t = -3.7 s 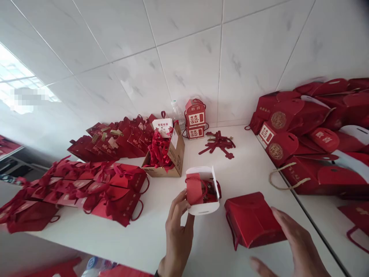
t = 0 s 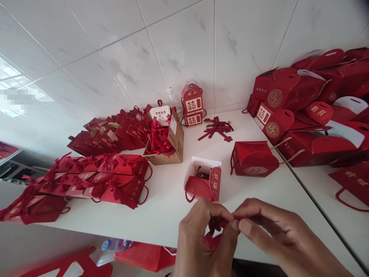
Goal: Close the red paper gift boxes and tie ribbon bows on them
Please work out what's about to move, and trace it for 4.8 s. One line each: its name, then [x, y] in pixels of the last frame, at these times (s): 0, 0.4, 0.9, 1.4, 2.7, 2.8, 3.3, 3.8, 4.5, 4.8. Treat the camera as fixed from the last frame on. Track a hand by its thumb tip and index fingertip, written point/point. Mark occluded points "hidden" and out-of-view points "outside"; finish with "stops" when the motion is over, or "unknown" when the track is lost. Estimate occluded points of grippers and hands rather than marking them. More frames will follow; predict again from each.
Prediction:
red gift box with white lining and cord handles: [204, 181] [208, 182] [208, 185] [213, 195] [210, 197] [210, 197] [210, 197] [213, 198] stops
red satin ribbon: [216, 229] [254, 185] [240, 191] [246, 197] [251, 205] [249, 202] [252, 221] [276, 216] [274, 208] [275, 209]
left hand: [233, 221]/[235, 229] [190, 184]/[203, 170] [194, 185]/[197, 186] [204, 199]/[207, 190] [217, 224]/[225, 229] [211, 225]/[219, 226] [221, 226]/[230, 229] [202, 194]/[211, 189] [207, 189]/[215, 182] [207, 188]/[216, 183]
right hand: [236, 213]/[233, 230] [267, 177]/[256, 180] [225, 182]/[225, 183] [229, 180]/[222, 171] [287, 180]/[279, 182] [287, 175]/[276, 173] [250, 228]/[235, 199] [243, 178]/[262, 197] [244, 180]/[258, 198] [241, 184]/[252, 196]

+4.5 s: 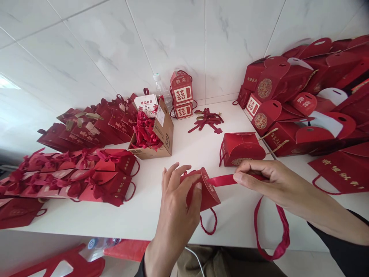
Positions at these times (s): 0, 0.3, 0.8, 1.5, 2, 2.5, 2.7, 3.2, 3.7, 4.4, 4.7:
red gift box with white lining and cord handles: [201, 191] [202, 191] [202, 191] [201, 193] [194, 194] [192, 197] [194, 193] [199, 192] [197, 193] [204, 199] [204, 199]
red satin ribbon: [259, 200] [260, 200] [259, 200] [218, 186] [199, 189] [188, 189] [196, 187] [198, 188] [191, 186] [191, 174] [204, 181]
left hand: [194, 184]/[202, 175] [195, 183]/[203, 176] [194, 182]/[203, 176] [181, 185]/[189, 187] [180, 202]/[172, 185] [172, 189]/[175, 196] [146, 195]/[150, 200] [159, 210]/[170, 217] [159, 183]/[172, 183] [192, 172]/[200, 192] [195, 177]/[199, 179]
right hand: [231, 173]/[244, 189] [228, 177]/[239, 188] [229, 175]/[240, 188] [195, 182]/[189, 182] [187, 185]/[187, 195] [181, 189]/[177, 190] [207, 178]/[201, 169] [217, 189]/[217, 190] [221, 176]/[214, 168] [199, 173]/[185, 158] [207, 173]/[204, 181]

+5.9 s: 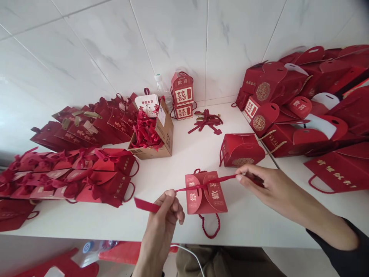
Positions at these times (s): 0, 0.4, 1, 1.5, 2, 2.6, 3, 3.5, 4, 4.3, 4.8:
red gift box with white lining and cord handles: [205, 193] [210, 195] [210, 196] stops
red satin ribbon: [204, 185] [208, 188] [207, 191] [204, 178] [207, 180] [206, 182] [203, 183] [205, 185] [204, 180] stops
left hand: [175, 191]/[177, 200] [194, 195]/[195, 191] [182, 192]/[187, 201] [202, 173]/[203, 185] [199, 177]/[199, 191] [212, 185]/[214, 175] [211, 182]/[215, 181] [216, 188]/[217, 180] [206, 178]/[209, 191] [205, 177]/[206, 177] [206, 174]/[216, 186]
right hand: [237, 175]/[236, 177] [224, 180]/[221, 182] [229, 183]/[230, 189] [215, 175]/[201, 168] [217, 174]/[210, 162] [217, 175]/[206, 177] [214, 175]/[205, 180] [214, 176]/[207, 180] [212, 173]/[202, 173] [213, 171]/[203, 170] [214, 175]/[206, 173]

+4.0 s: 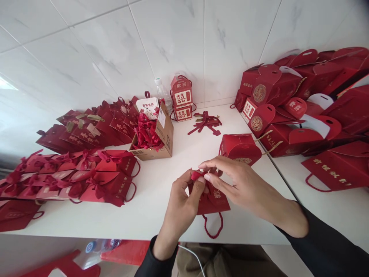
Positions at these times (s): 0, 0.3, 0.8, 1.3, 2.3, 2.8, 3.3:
left hand: [204, 176]/[207, 189] [203, 176]/[204, 176] [203, 172]/[213, 184] [206, 183]/[206, 182] [196, 187]/[199, 177] [195, 187]/[204, 181] [203, 188]/[208, 183]
right hand: [210, 172]/[200, 172] [210, 170]/[201, 169] [211, 173]/[204, 171] [215, 182]/[204, 175] [212, 174]/[213, 182] [207, 178]/[204, 180] [209, 176]/[206, 180]

